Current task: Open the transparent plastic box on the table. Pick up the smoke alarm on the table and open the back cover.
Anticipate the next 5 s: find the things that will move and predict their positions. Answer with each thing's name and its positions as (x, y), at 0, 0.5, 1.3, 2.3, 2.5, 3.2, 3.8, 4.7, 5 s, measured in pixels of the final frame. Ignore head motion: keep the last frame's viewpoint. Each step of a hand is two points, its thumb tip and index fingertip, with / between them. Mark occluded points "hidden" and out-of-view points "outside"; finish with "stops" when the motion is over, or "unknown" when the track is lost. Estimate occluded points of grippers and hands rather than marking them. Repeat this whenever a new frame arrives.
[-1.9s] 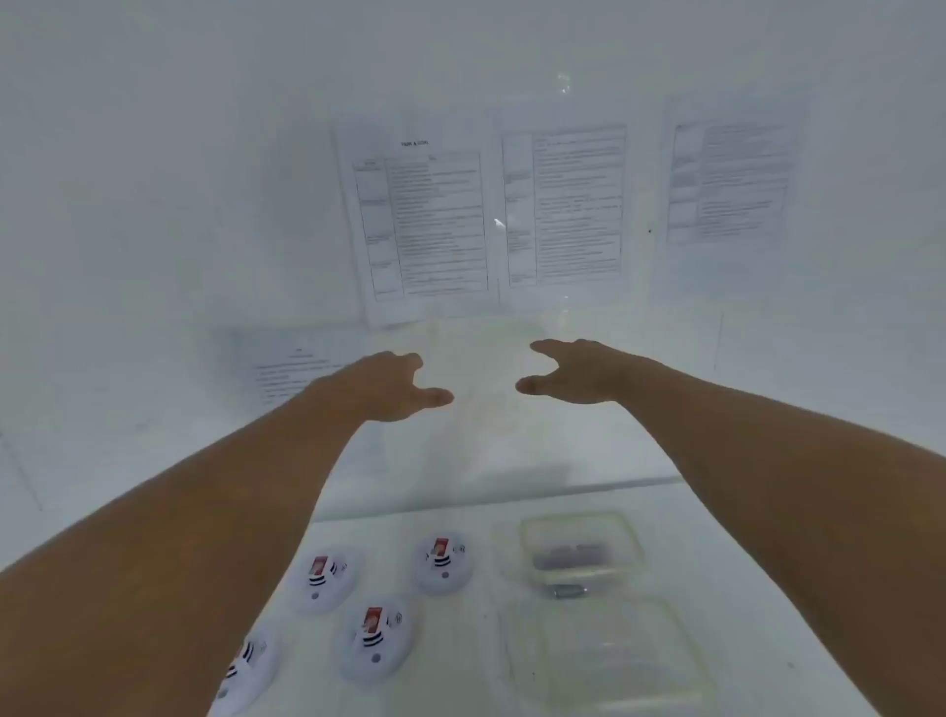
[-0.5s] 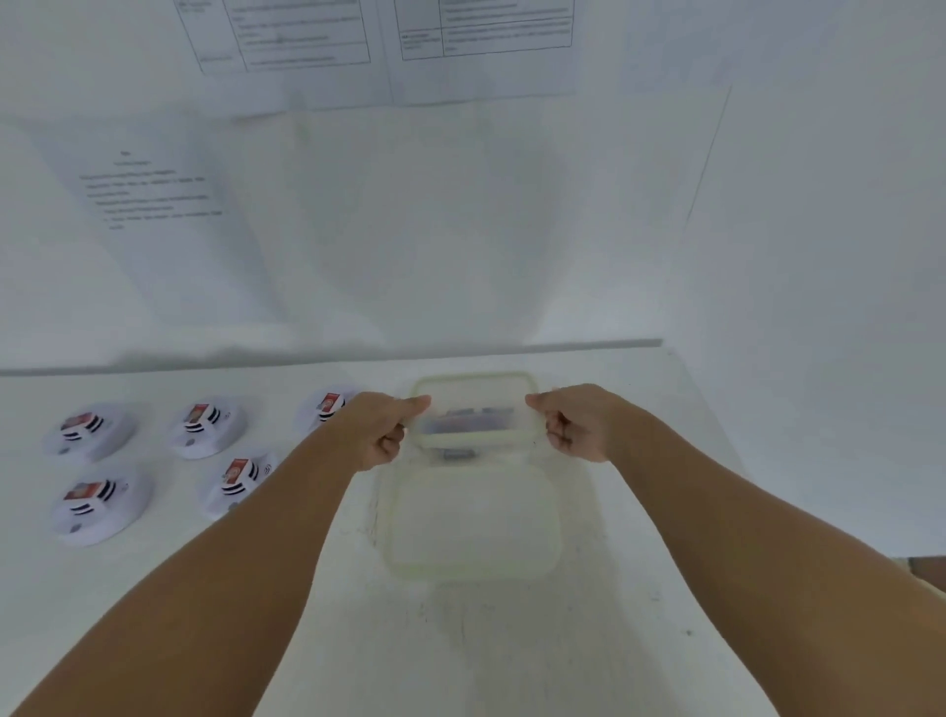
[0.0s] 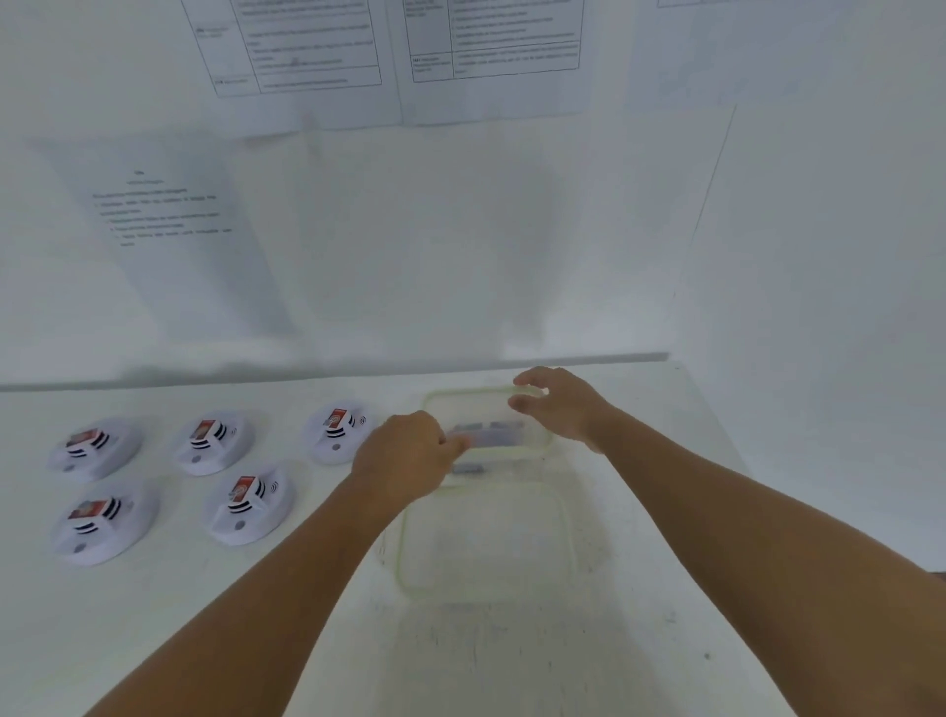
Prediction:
small clear lid with green rim: (486, 420) (482, 416) (481, 415) (482, 417) (479, 426) (484, 434) (466, 353) (483, 348) (480, 380)
left hand: (464, 434)/(436, 469) (448, 407)/(447, 421) (453, 407)/(439, 413) (437, 412)/(403, 397) (440, 426)/(407, 406) (441, 429)/(415, 398) (404, 344)/(405, 358) (437, 356)/(422, 322) (437, 391)/(424, 362)
right hand: (511, 396)/(516, 382) (510, 416)/(516, 427) (501, 430)/(515, 431) (528, 380)/(564, 370) (528, 404)/(543, 391) (538, 415)/(556, 392) (548, 310)/(531, 354) (533, 357)/(542, 328) (527, 385)/(538, 361)

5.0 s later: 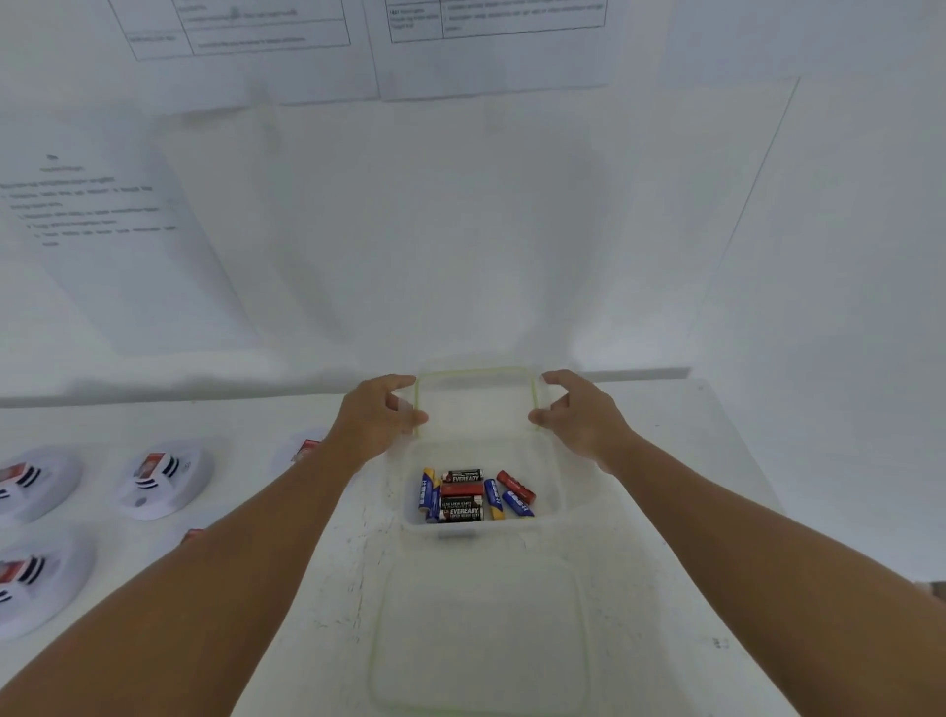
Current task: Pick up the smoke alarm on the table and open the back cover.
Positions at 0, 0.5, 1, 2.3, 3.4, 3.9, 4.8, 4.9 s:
large clear plastic box: (479, 636) (479, 636) (477, 642) (482, 699) (469, 677) (468, 708) (485, 660) (487, 661)
large clear lid with green rim: (479, 633) (479, 633) (478, 636) (481, 693) (469, 671) (468, 704) (485, 649) (487, 650)
left hand: (426, 416)/(411, 379) (401, 403)/(395, 397) (393, 572)/(383, 615) (420, 706)/outside (436, 673)/(426, 652) (417, 603)/(391, 576) (409, 644)/(392, 619) (411, 646)/(394, 624)
right hand: (530, 410)/(542, 379) (550, 417)/(559, 399) (581, 540)/(588, 568) (532, 589)/(574, 636) (513, 655)/(525, 638) (490, 646)/(500, 572) (581, 610)/(578, 615) (580, 609)/(578, 618)

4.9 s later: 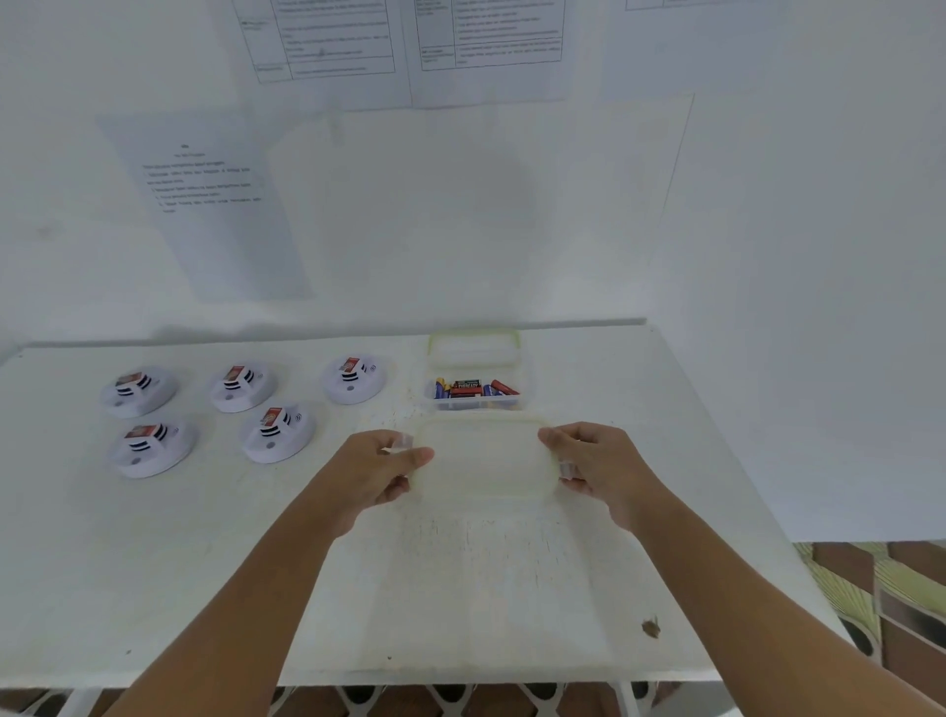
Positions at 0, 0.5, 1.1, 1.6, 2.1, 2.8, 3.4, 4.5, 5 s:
large clear lid with green rim: (482, 458) (468, 388) (430, 319) (471, 309) (473, 336) (462, 345) stops
white round smoke alarm: (276, 432) (276, 432) (276, 432) (276, 432) (276, 432) (276, 432) (267, 412) (216, 406) (214, 409)
left hand: (433, 450)/(420, 448) (382, 408)/(400, 373) (372, 302)/(354, 290) (427, 310)/(411, 286) (438, 344)/(423, 323) (353, 355)/(342, 352) (285, 434)/(270, 378) (228, 453)/(229, 371) (220, 457)/(230, 378)
right hand: (543, 430)/(543, 443) (538, 369)/(534, 367) (489, 325)/(505, 293) (518, 305)/(526, 287) (511, 338)/(520, 321) (421, 307)/(428, 308) (301, 387)/(298, 397) (206, 432)/(201, 379) (207, 438)/(190, 383)

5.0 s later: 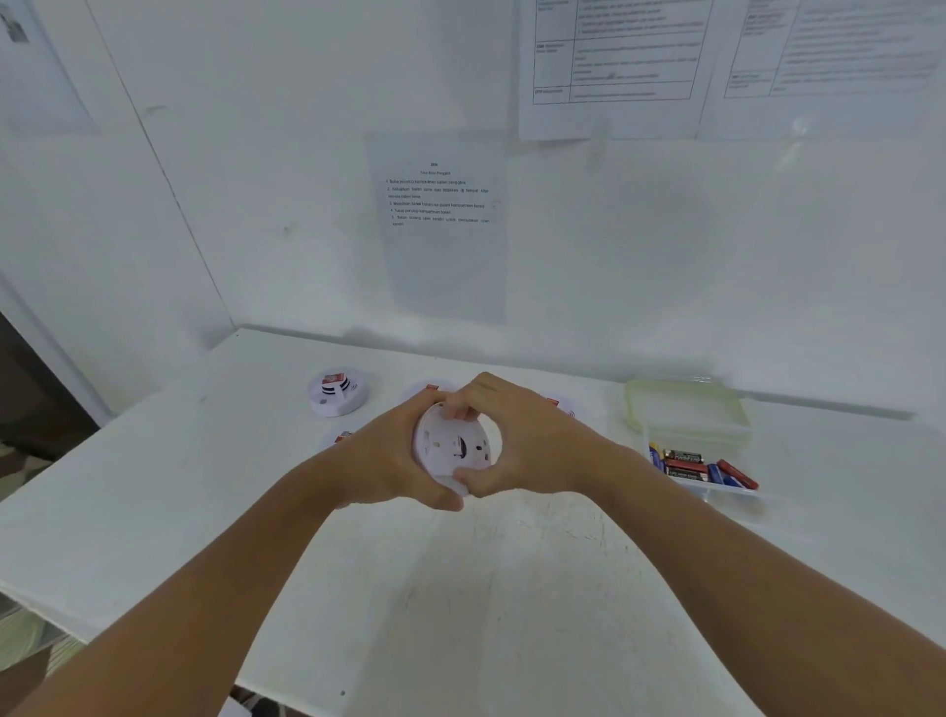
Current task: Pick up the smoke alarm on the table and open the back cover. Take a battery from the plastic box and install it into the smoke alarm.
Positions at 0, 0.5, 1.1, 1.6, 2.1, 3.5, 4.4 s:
white round smoke alarm: (451, 445) (452, 448) (418, 444) (467, 440) (538, 456) (621, 470) (613, 457)
white smoke alarm back cover: (457, 446) (459, 450) (500, 503) (510, 514) stops
red AA battery: hidden hidden (441, 444) (490, 439) (568, 457) (706, 603) (706, 603)
dark blue and red AA battery: hidden hidden (427, 444) (475, 441) (574, 460) (666, 487) (656, 471)
left hand: (460, 505)/(473, 416) (455, 509)/(474, 418) (433, 504)/(433, 412) (483, 507)/(471, 390) (551, 522)/(546, 417) (640, 545)/(630, 433) (622, 532)/(627, 425)
right hand: (454, 482)/(440, 416) (451, 487)/(439, 419) (492, 504)/(490, 454) (495, 437)/(486, 412) (570, 463)/(567, 436) (661, 502)/(660, 467) (643, 489)/(629, 458)

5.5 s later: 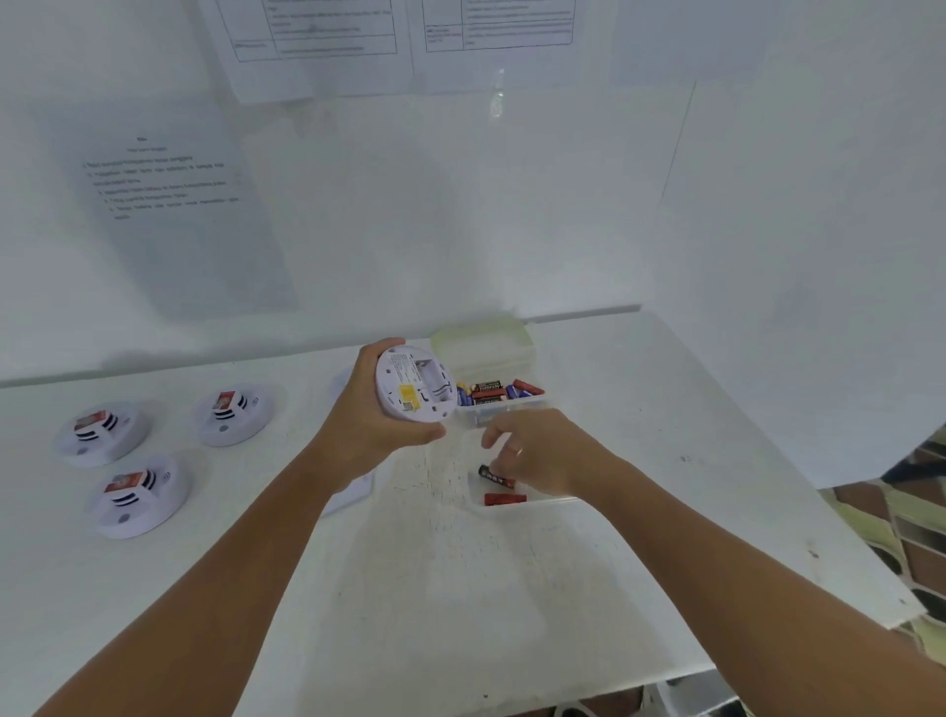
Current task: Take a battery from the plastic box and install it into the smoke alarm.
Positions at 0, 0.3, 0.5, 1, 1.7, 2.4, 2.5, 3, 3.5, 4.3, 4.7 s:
white round smoke alarm: (415, 386) (415, 373) (422, 362) (426, 355) (413, 362) (403, 371) (397, 367) (397, 360) (410, 355) (409, 355) (398, 363)
black AA battery: hidden hidden hidden (493, 387) (466, 339) (420, 367) (414, 363) (413, 357) (425, 349) (423, 349) (413, 357)
black AA battery: hidden hidden hidden hidden hidden hidden hidden hidden (493, 390) (484, 363) (444, 341)
left hand: (441, 435)/(410, 349) (445, 422)/(410, 337) (448, 410)/(414, 325) (453, 398)/(420, 321) (442, 405)/(406, 330) (430, 417)/(396, 338) (425, 413)/(391, 335) (424, 408)/(391, 331) (435, 399)/(403, 322) (435, 398)/(402, 323) (423, 407)/(391, 333)
right hand: (495, 467)/(485, 449) (505, 384)/(498, 388) (512, 377)/(500, 384) (506, 394)/(502, 400) (474, 330)/(469, 325) (420, 352)/(417, 350) (419, 350)/(411, 344) (431, 355)/(410, 338) (497, 392)/(491, 392) (488, 375)/(461, 357) (438, 357)/(438, 336)

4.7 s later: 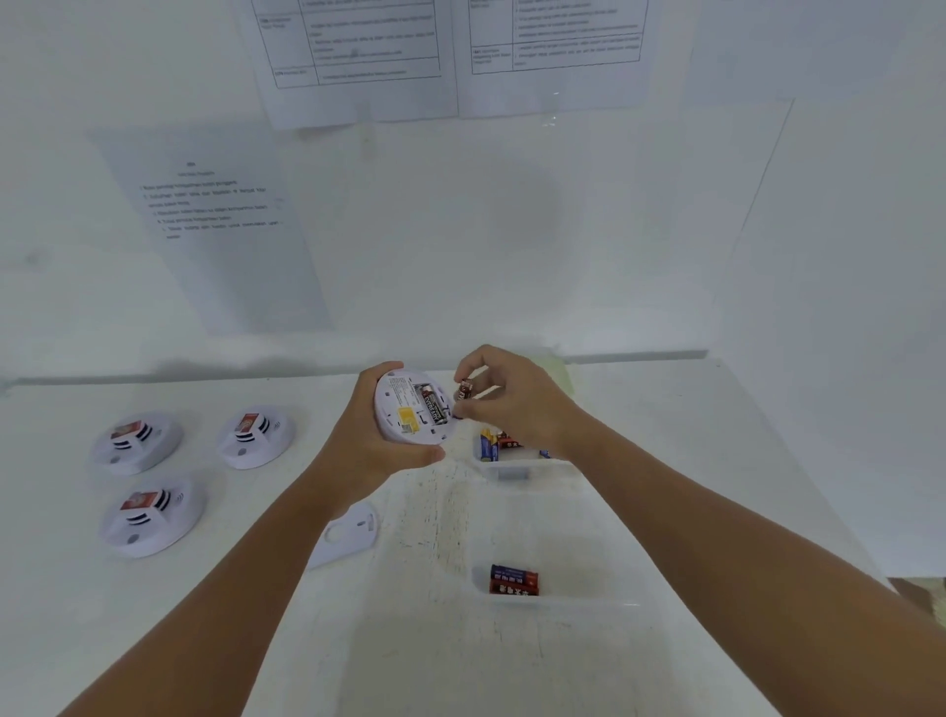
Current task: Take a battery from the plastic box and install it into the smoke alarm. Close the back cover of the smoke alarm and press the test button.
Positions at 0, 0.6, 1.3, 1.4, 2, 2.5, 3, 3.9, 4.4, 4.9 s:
white round smoke alarm: (414, 408) (351, 421) (328, 451) (323, 456) (214, 493) (220, 505) (230, 497) (211, 498) (301, 491) (296, 511)
white smoke alarm back cover: (343, 534) (343, 534) (343, 534) (343, 534) (341, 532) (300, 470) (264, 488) (250, 485) hidden hidden
black AA battery: (430, 404) (364, 416) (342, 445) (336, 450) (230, 486) (236, 502) hidden hidden hidden hidden
black AA battery: (464, 390) (377, 423) (352, 444) (346, 449) (243, 484) (249, 499) hidden hidden hidden hidden
left hand: (436, 460)/(410, 375) (378, 475)/(346, 386) (339, 517)/(334, 408) (334, 520)/(329, 411) (243, 550)/(215, 448) (241, 567)/(227, 457) (245, 564)/(250, 454) (241, 567)/(228, 420) (241, 485)/(253, 444) (256, 512)/(272, 468)
right hand: (456, 407)/(458, 384) (382, 440)/(372, 417) (350, 477)/(374, 394) (342, 481)/(368, 402) (328, 562)/(323, 511) (278, 519)/(268, 451) (236, 519)/(218, 460) (207, 501)/(224, 437) (315, 478)/(322, 436) (292, 557)/(325, 462)

